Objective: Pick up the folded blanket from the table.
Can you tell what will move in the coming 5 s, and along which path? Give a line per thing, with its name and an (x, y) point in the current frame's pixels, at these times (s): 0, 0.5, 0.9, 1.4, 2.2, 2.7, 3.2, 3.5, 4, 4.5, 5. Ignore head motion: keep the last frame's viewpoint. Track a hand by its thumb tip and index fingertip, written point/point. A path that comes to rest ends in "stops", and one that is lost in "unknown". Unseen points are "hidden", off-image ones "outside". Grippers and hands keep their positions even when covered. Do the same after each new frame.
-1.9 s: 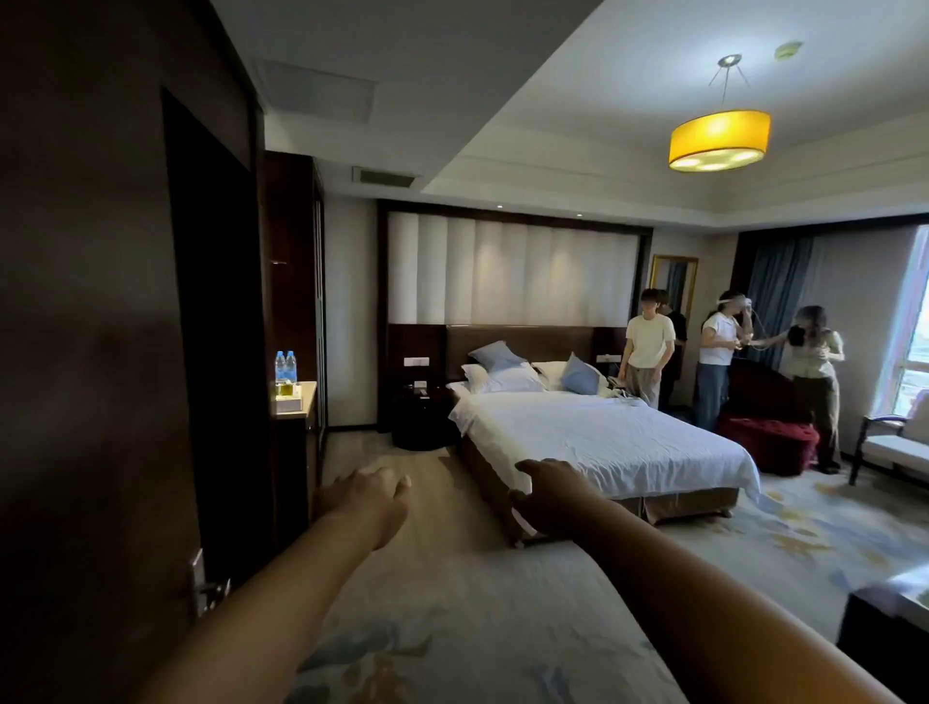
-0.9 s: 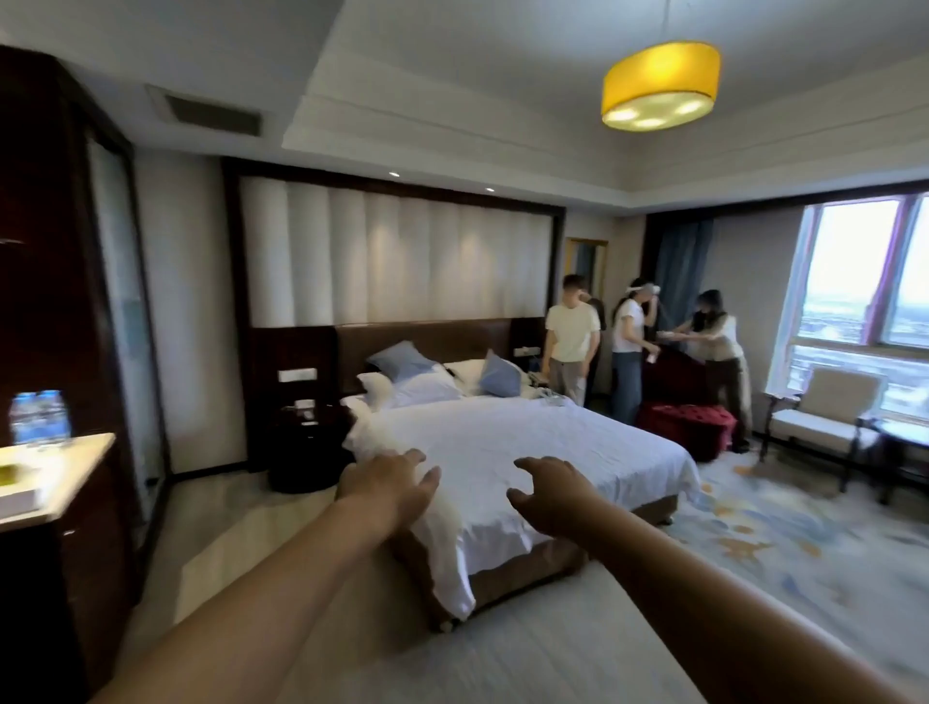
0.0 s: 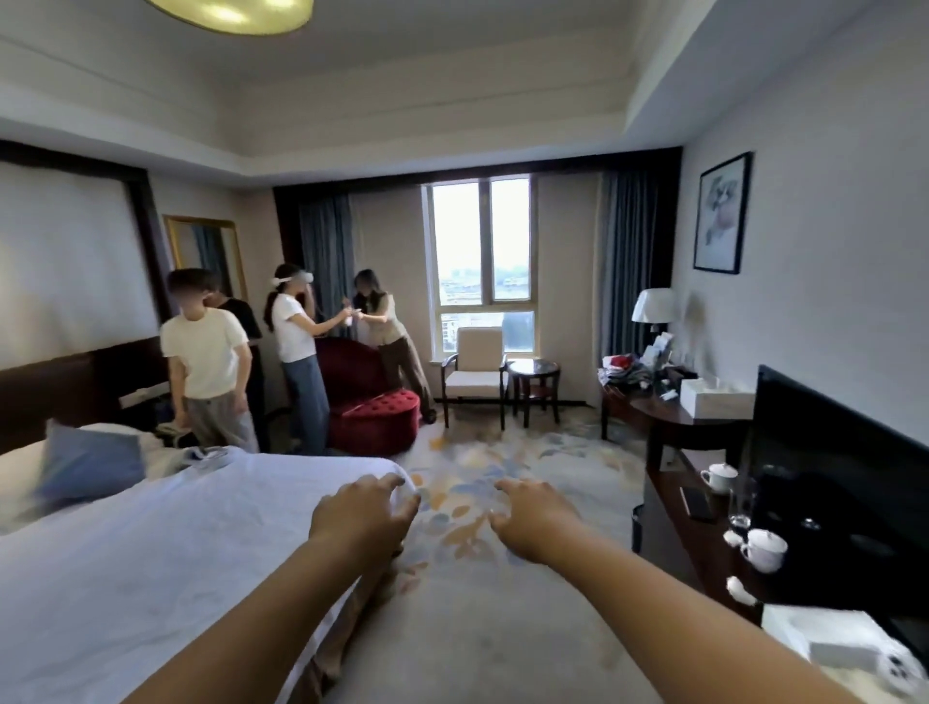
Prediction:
left hand: (424, 484)/(409, 467) (442, 369)/(438, 367) (478, 351)/(475, 351) (497, 324)/(496, 326) (562, 310)/(562, 314) (606, 317)/(608, 320) (620, 331)/(626, 334) (626, 345)/(632, 348) (628, 365)/(638, 366) (627, 371)/(634, 371) (627, 351)/(631, 349)
right hand: (488, 500)/(495, 472) (478, 383)/(488, 374) (503, 360)/(510, 357) (514, 336)/(519, 334) (574, 317)/(579, 316) (612, 325)/(617, 325) (622, 337)/(630, 338) (625, 350)/(633, 352) (625, 365)/(635, 366) (625, 368)/(640, 366) (625, 352)/(639, 349)

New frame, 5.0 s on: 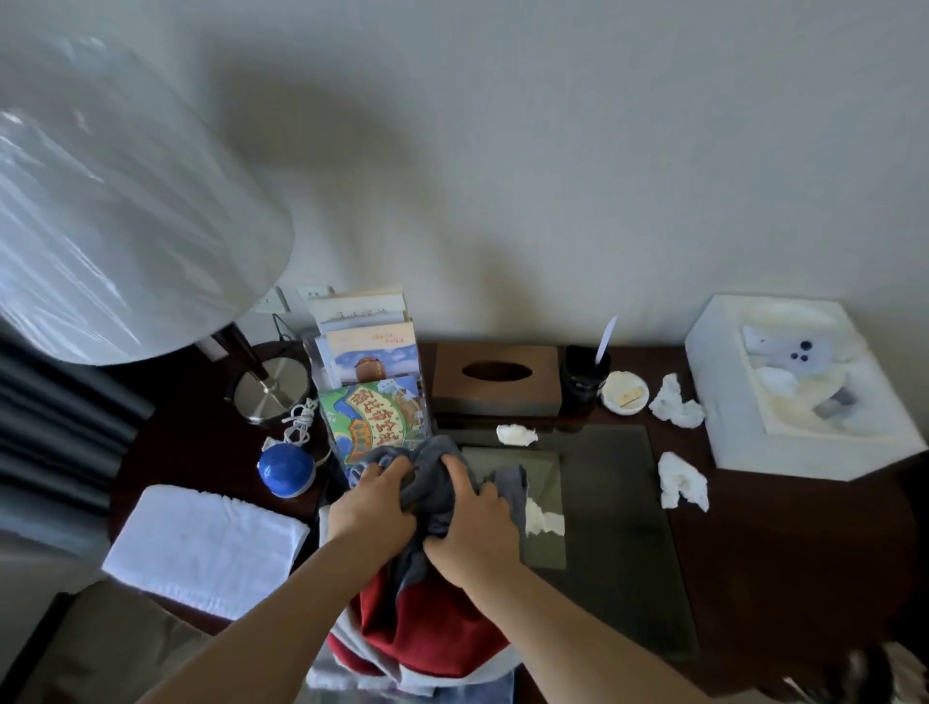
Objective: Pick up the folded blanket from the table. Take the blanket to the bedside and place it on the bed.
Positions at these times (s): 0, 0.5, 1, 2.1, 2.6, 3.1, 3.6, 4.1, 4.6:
blue-gray blanket with red stripe: (428, 569) (430, 646) hidden hidden hidden hidden hidden hidden hidden
left hand: (404, 509)/(408, 481) (428, 429)/(440, 405) unknown
right hand: (430, 530)/(450, 450) (491, 512)/(590, 352) unknown

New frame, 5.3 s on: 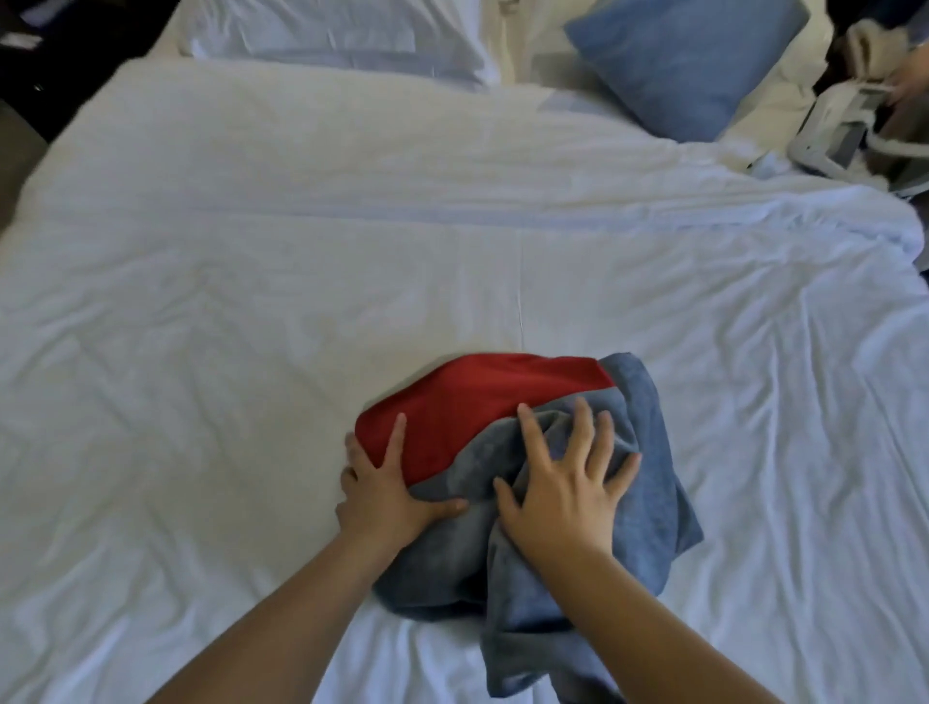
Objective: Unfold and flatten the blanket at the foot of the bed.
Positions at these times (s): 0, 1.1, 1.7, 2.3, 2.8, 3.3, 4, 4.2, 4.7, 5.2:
blue-gray blanket with red stripe: (493, 486) (274, 530) (305, 537) (334, 533) (476, 529) (468, 614) (464, 569) (482, 539) (429, 523) (384, 525)
left hand: (468, 502)/(396, 413) (53, 537)/(30, 442) (316, 507)/(286, 424) (297, 495)/(292, 494) (237, 472)/(210, 485) (385, 545)/(357, 579) (323, 462)/(299, 352) (379, 458)/(389, 379) (272, 405)/(295, 404) (44, 266)/(86, 294)
right hand: (507, 479)/(527, 406) (341, 480)/(343, 417) (388, 463)/(388, 383) (456, 484)/(419, 426) (747, 494)/(718, 451) (436, 518)/(455, 385) (421, 511)/(372, 513) (410, 517)/(416, 477) (450, 468)/(427, 446) (485, 370)/(466, 355)

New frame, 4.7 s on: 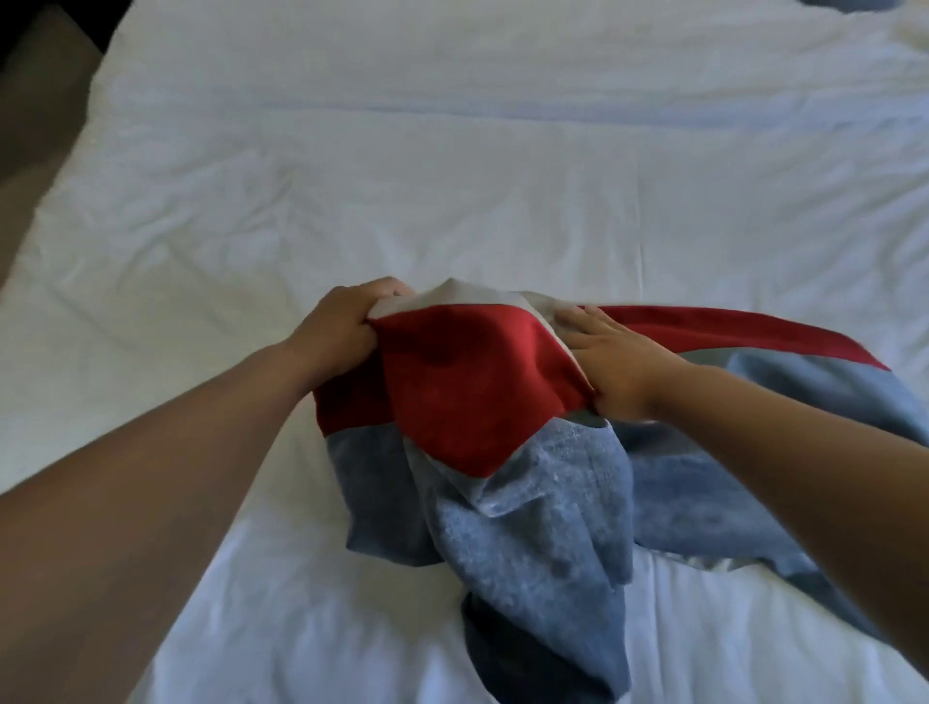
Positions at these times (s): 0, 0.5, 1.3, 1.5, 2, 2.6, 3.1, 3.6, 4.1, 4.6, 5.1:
blue-gray blanket with red stripe: (559, 450) (572, 440) hidden hidden (656, 533) (501, 385) (481, 373) (479, 475) (416, 505) (268, 475) (125, 466)
left hand: (390, 316)/(416, 315) (187, 110)/(231, 152) unknown
right hand: (575, 394)/(546, 371) (686, 268)/(658, 249) unknown

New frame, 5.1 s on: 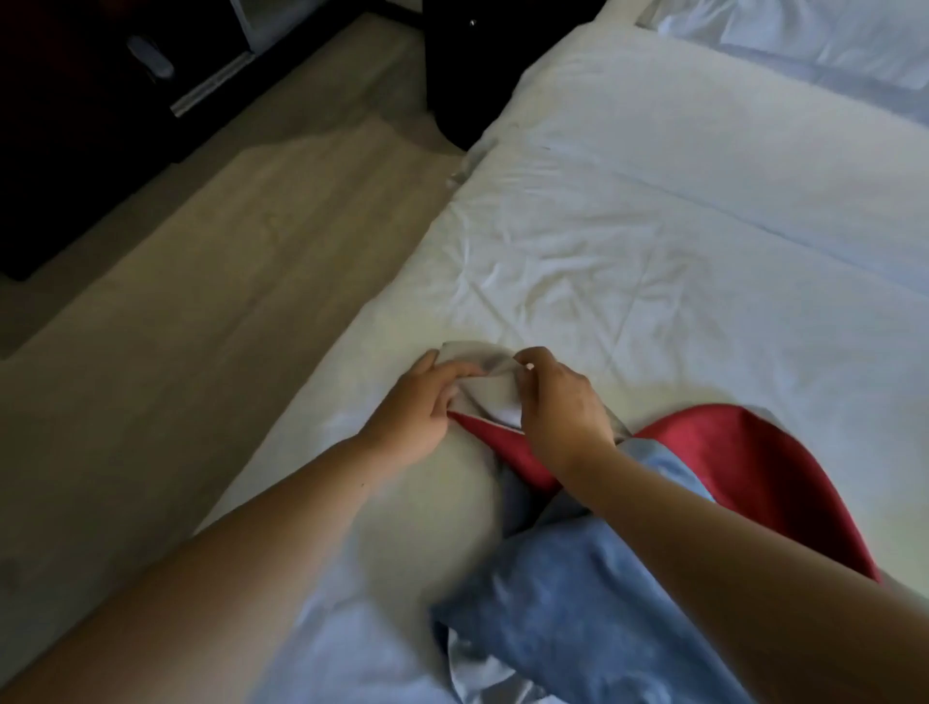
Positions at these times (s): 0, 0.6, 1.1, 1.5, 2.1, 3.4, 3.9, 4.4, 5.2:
blue-gray blanket with red stripe: (682, 515) (563, 533) (570, 537) (615, 478) (649, 465) (525, 467) (521, 471) (557, 496) (660, 583)
left hand: (447, 385)/(476, 369) (319, 295)/(294, 226) (341, 394)/(337, 383) (447, 381)/(460, 352) (477, 363)/(462, 361) (225, 395)/(190, 383) (282, 363)/(295, 370) (266, 399)/(219, 390) (558, 390)/(564, 369)
right hand: (526, 376)/(517, 357) (463, 466)/(460, 398) (511, 434)/(500, 383) (669, 400)/(657, 362) (504, 465)/(519, 408) (368, 506)/(360, 495) (371, 566)/(365, 543) (438, 533)/(426, 516) (719, 495)/(720, 477)

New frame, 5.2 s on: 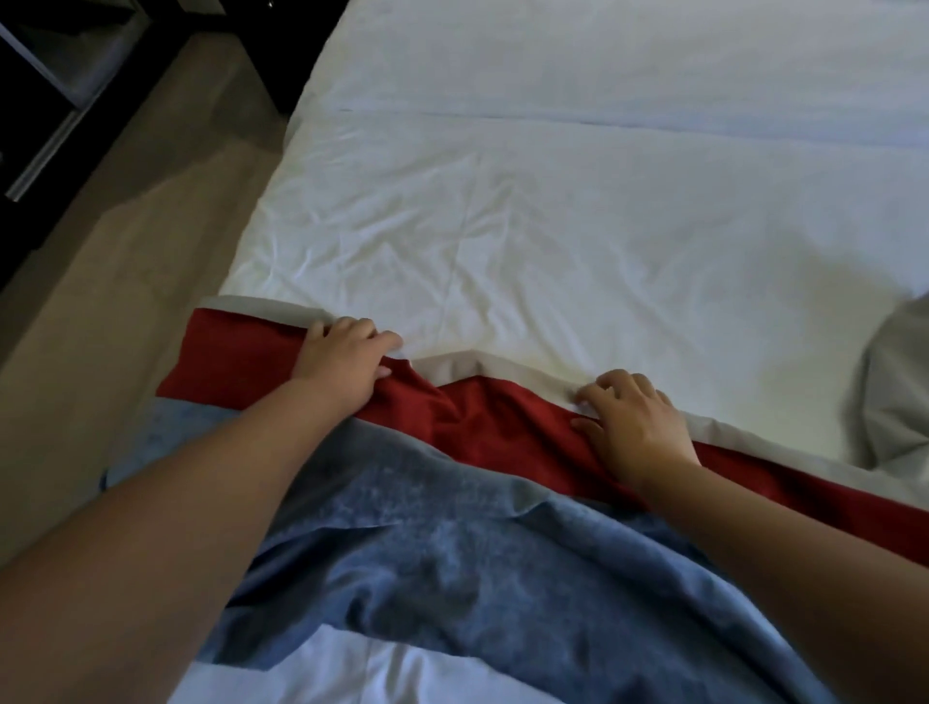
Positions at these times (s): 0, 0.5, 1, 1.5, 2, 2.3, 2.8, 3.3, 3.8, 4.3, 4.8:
blue-gray blanket with red stripe: (537, 530) (510, 527) (560, 456) (585, 465) (576, 489) (617, 510) (685, 528) (786, 548) (866, 534) (851, 498) (837, 466)
left hand: (389, 361)/(396, 336) (363, 340)/(365, 338) (397, 287)/(398, 267) (455, 545)/(452, 509) (438, 653)/(428, 568) (368, 667)/(401, 599) (409, 702)/(439, 601) outside outside/(913, 412) outside/(903, 305) (925, 374)/(881, 311)
right hand: (577, 417)/(580, 397) (633, 407)/(627, 389) (653, 268)/(650, 241) (475, 657)/(494, 592) (524, 650)/(524, 634) (562, 686)/(575, 683) (669, 674)/(656, 618) outside outside/(916, 383) outside outside

